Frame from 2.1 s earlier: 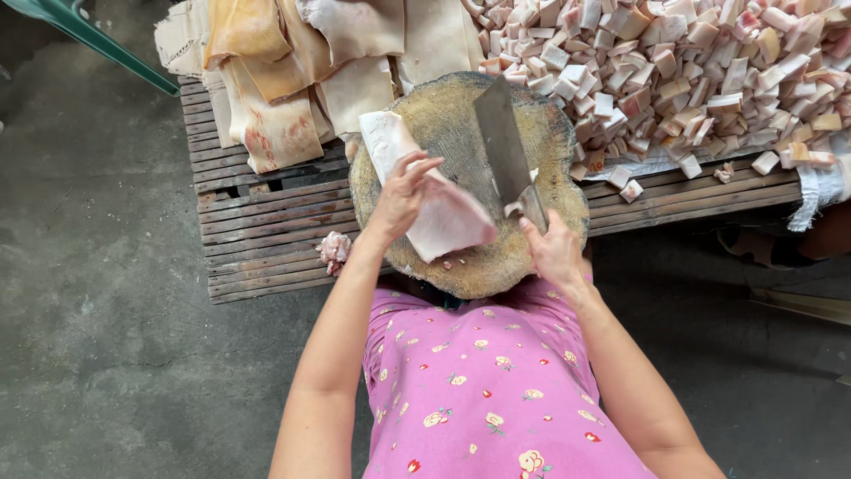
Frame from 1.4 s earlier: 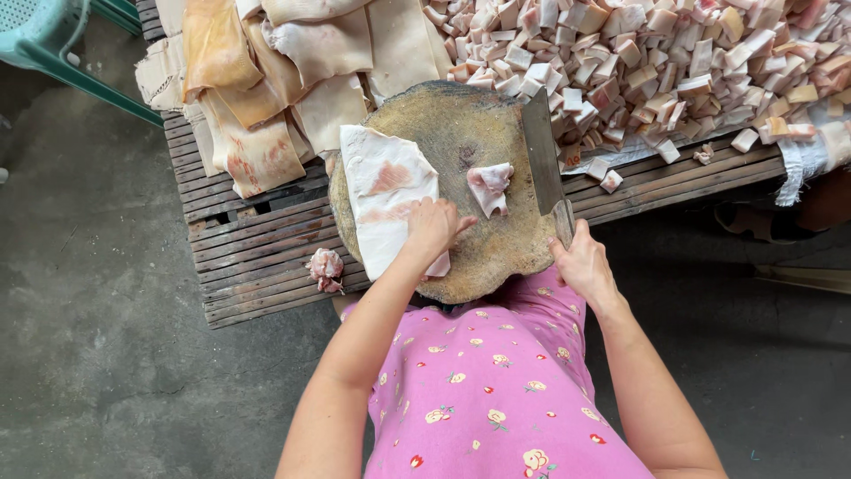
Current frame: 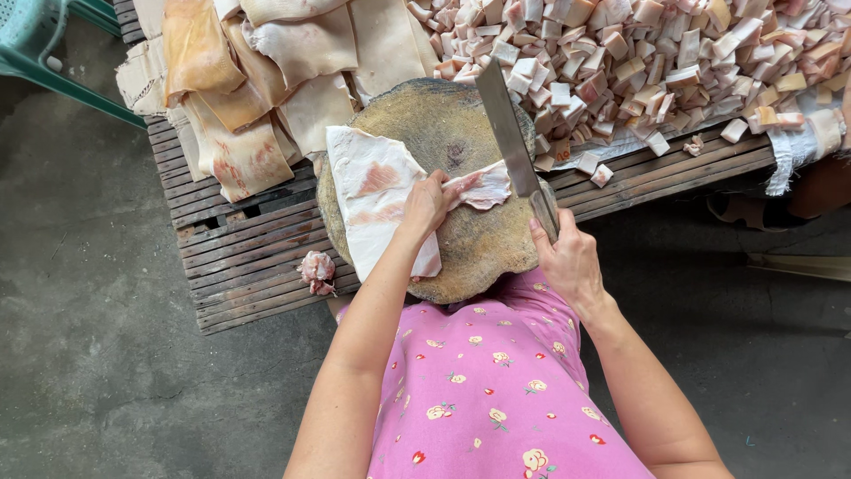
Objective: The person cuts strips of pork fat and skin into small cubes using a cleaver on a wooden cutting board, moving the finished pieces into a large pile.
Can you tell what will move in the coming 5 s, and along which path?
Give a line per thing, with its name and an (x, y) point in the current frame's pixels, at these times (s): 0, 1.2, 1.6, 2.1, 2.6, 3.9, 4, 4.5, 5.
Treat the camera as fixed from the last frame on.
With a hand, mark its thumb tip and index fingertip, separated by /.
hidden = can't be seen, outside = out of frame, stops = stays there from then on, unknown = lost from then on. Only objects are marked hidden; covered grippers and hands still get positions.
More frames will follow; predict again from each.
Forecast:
steel cleaver: (511, 140) (548, 142) (527, 150) (470, 151) (539, 126) (541, 154) (529, 157) (485, 121) (454, 128)
small pinkish piece of pork fat: (481, 186) (487, 171) (477, 169) (474, 177) (474, 163) hidden hidden hidden hidden
ragged pink scrap of pork fat: hidden (463, 209) (463, 209) (463, 209) (463, 209) (483, 172) (468, 182) (470, 189) (459, 199)
left hand: (459, 189)/(445, 182) (476, 162)/(504, 149) (464, 163)/(460, 155) (456, 163)/(450, 151) (463, 171)/(461, 152) (471, 180)/(463, 168) (459, 185)/(450, 170) (450, 187)/(443, 179) (446, 195)/(448, 187)
right hand: (532, 221)/(547, 219) (550, 229)/(562, 232) (537, 224)/(550, 224) (488, 224)/(508, 216) (537, 216)/(550, 213) (537, 228)/(552, 231) (535, 227)/(548, 231) (497, 225)/(513, 214) (476, 196)/(497, 190)

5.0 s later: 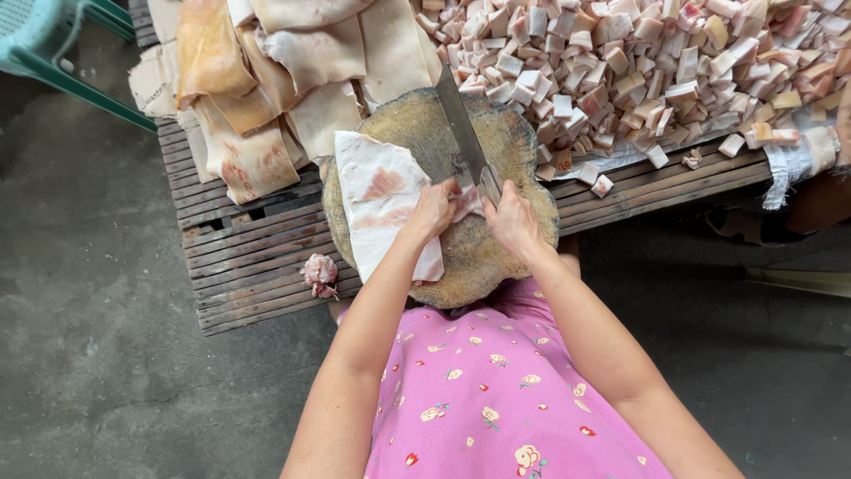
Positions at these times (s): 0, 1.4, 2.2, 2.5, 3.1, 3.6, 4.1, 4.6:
steel cleaver: (464, 133) (528, 114) (501, 134) (540, 159) (552, 156) (539, 158) (502, 151) (475, 168)
ragged pink scrap of pork fat: (467, 202) (496, 164) (483, 165) (502, 161) hidden hidden hidden hidden
narrow pink scrap of pork fat: hidden (463, 213) (463, 213) (463, 213) (463, 213) (454, 212) (477, 185) (465, 195)
left hand: (454, 199)/(455, 191) (477, 170)/(473, 168) (469, 180)/(468, 168) (498, 163)/(492, 147) (499, 43)/(510, 2) (440, 223)/(433, 209) (462, 190)/(455, 180) (455, 198)/(452, 195)
right hand: (484, 199)/(504, 194) (542, 209)/(554, 207) (521, 206)/(528, 206) (541, 232)/(552, 233) (550, 230)/(565, 229) (545, 233)/(558, 232) (522, 235)/(541, 229) (499, 236)/(518, 230)

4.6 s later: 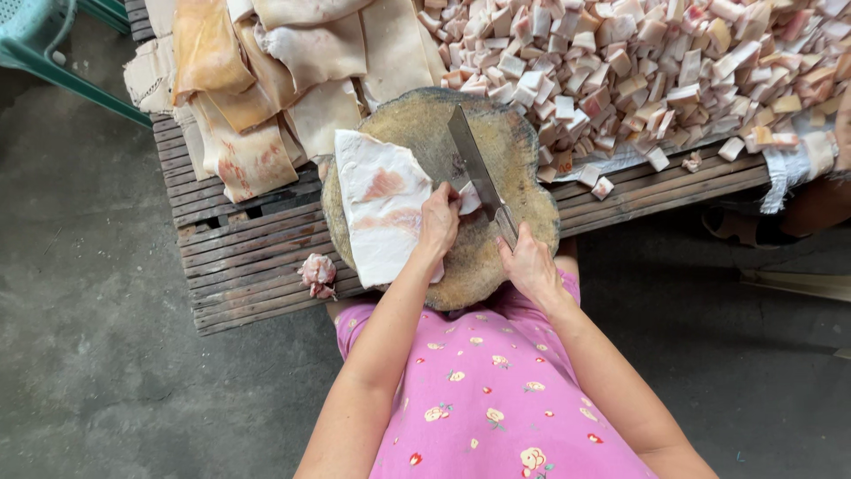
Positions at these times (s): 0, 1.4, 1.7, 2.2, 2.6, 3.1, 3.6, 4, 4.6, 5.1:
steel cleaver: (477, 170) (475, 183) (526, 153) (542, 169) (553, 166) (544, 163) (546, 164) (553, 164) (513, 142) (454, 148)
large white slab of pork fat: (386, 205) (386, 205) (386, 205) (386, 205) (386, 205) (386, 205) (407, 196) (453, 193) (424, 197) (412, 207)
narrow pink scrap of pork fat: (468, 198) (456, 182) (462, 157) hidden hidden hidden hidden hidden hidden hidden
left hand: (456, 200)/(453, 197) (442, 178)/(439, 160) (449, 168)/(452, 148) (495, 231)/(490, 205) (552, 47)/(561, 1) (347, 205)/(338, 209) (410, 231)/(418, 235) (427, 152)/(412, 136) (379, 170)/(368, 176) (385, 179)/(377, 169)
right hand: (499, 239)/(518, 234) (507, 250)/(528, 244) (533, 240)/(538, 243) (548, 243)/(562, 247) (550, 238)/(561, 243) (553, 229)/(561, 234) (551, 234)/(565, 239) (554, 239)/(568, 243) (528, 222)/(543, 215) (484, 214)/(499, 208)

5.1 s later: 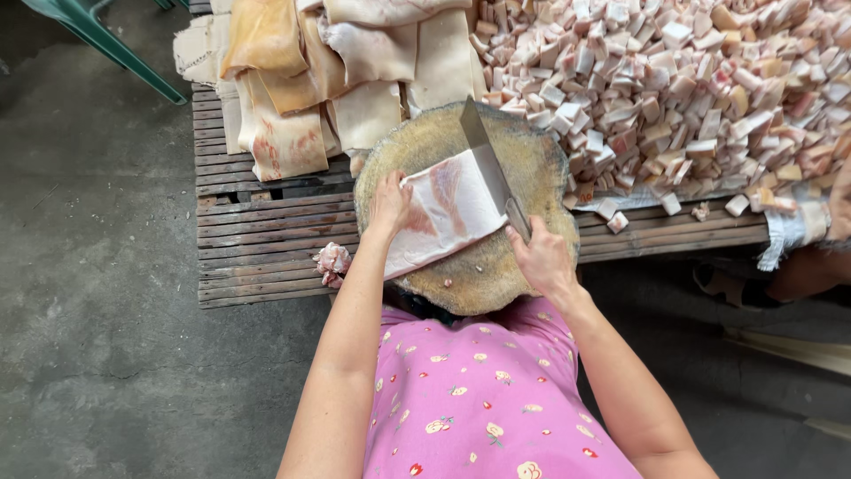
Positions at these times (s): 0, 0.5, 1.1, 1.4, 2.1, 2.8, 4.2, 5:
steel cleaver: (488, 162) (480, 187) (480, 116) (515, 102) (507, 156) (466, 152) (479, 184) (562, 72)
left hand: (410, 184)/(402, 174) (420, 195)/(410, 180) (456, 183)/(465, 174) (444, 200)/(450, 194) (430, 161)/(433, 135) (455, 180)/(447, 166) (427, 210)/(440, 196) (404, 151)/(398, 133)
right hand: (509, 229)/(522, 226) (495, 228)/(515, 215) (498, 181)/(508, 186) (541, 207)/(553, 201) (526, 229)/(537, 234) (486, 220)/(504, 217) (506, 251)/(522, 249) (531, 196)/(545, 194)

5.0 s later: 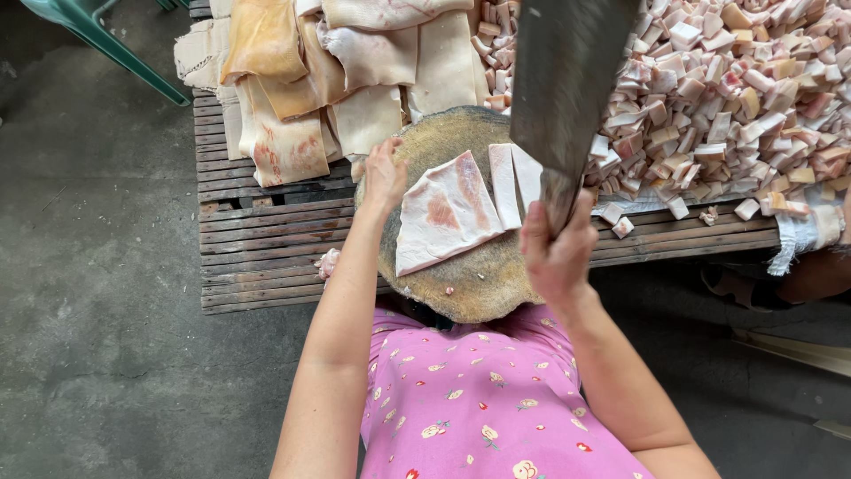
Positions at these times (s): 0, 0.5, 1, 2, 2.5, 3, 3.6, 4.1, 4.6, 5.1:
steel cleaver: (565, 87) (465, 153) (473, 149) (493, 164) (435, 182) (404, 111) (475, 114) (465, 200) (437, 109) (427, 176)
large white slab of pork fat: (445, 216) (452, 220) (443, 224) (433, 218) (433, 218) (431, 231) (427, 235) (421, 234) (426, 207) (429, 215)
left hand: (404, 160)/(398, 141) (453, 175)/(452, 163) (429, 190)/(436, 179) (411, 157)/(400, 130) (417, 182)/(406, 165) (431, 190)/(425, 173) (412, 226)/(419, 210) (410, 203)/(413, 193) (370, 167)/(357, 147) (419, 179)/(417, 172)
right hand: (532, 213)/(546, 209) (484, 224)/(501, 218) (500, 213)/(510, 216) (514, 242)/(528, 244) (463, 244)/(479, 235) (431, 176)/(449, 171) (501, 242)/(515, 232) (499, 270)/(513, 265) (476, 217)/(488, 216) (452, 236)/(470, 234)

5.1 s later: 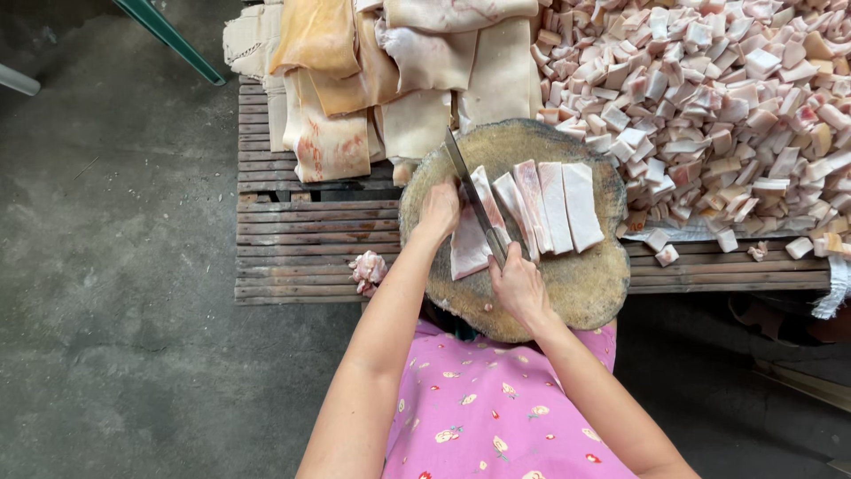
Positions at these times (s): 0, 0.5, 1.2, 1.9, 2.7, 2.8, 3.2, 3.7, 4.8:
steel cleaver: (472, 193) (482, 157) (491, 210) (473, 212) (467, 190) (480, 218) (471, 169) (450, 194) (524, 189)
large white slab of pork fat: (472, 233) (477, 229) (469, 237) (469, 230) (426, 233) (442, 225) (439, 226) (434, 232) (431, 222)
left hand: (459, 193)/(456, 186) (456, 198)/(452, 192) (448, 210)/(453, 200) (428, 218)/(423, 206) (429, 238)/(426, 233) (436, 240)/(438, 231) (422, 229)/(419, 222) (424, 229)/(419, 224) (436, 222)/(430, 202)
right hand: (491, 256)/(509, 255) (505, 225)/(512, 225) (517, 281)/(533, 277) (499, 290)/(509, 291) (493, 260)/(503, 259) (509, 284)/(518, 286) (505, 276)/(518, 266) (483, 264)/(494, 258) (532, 255)/(534, 261)

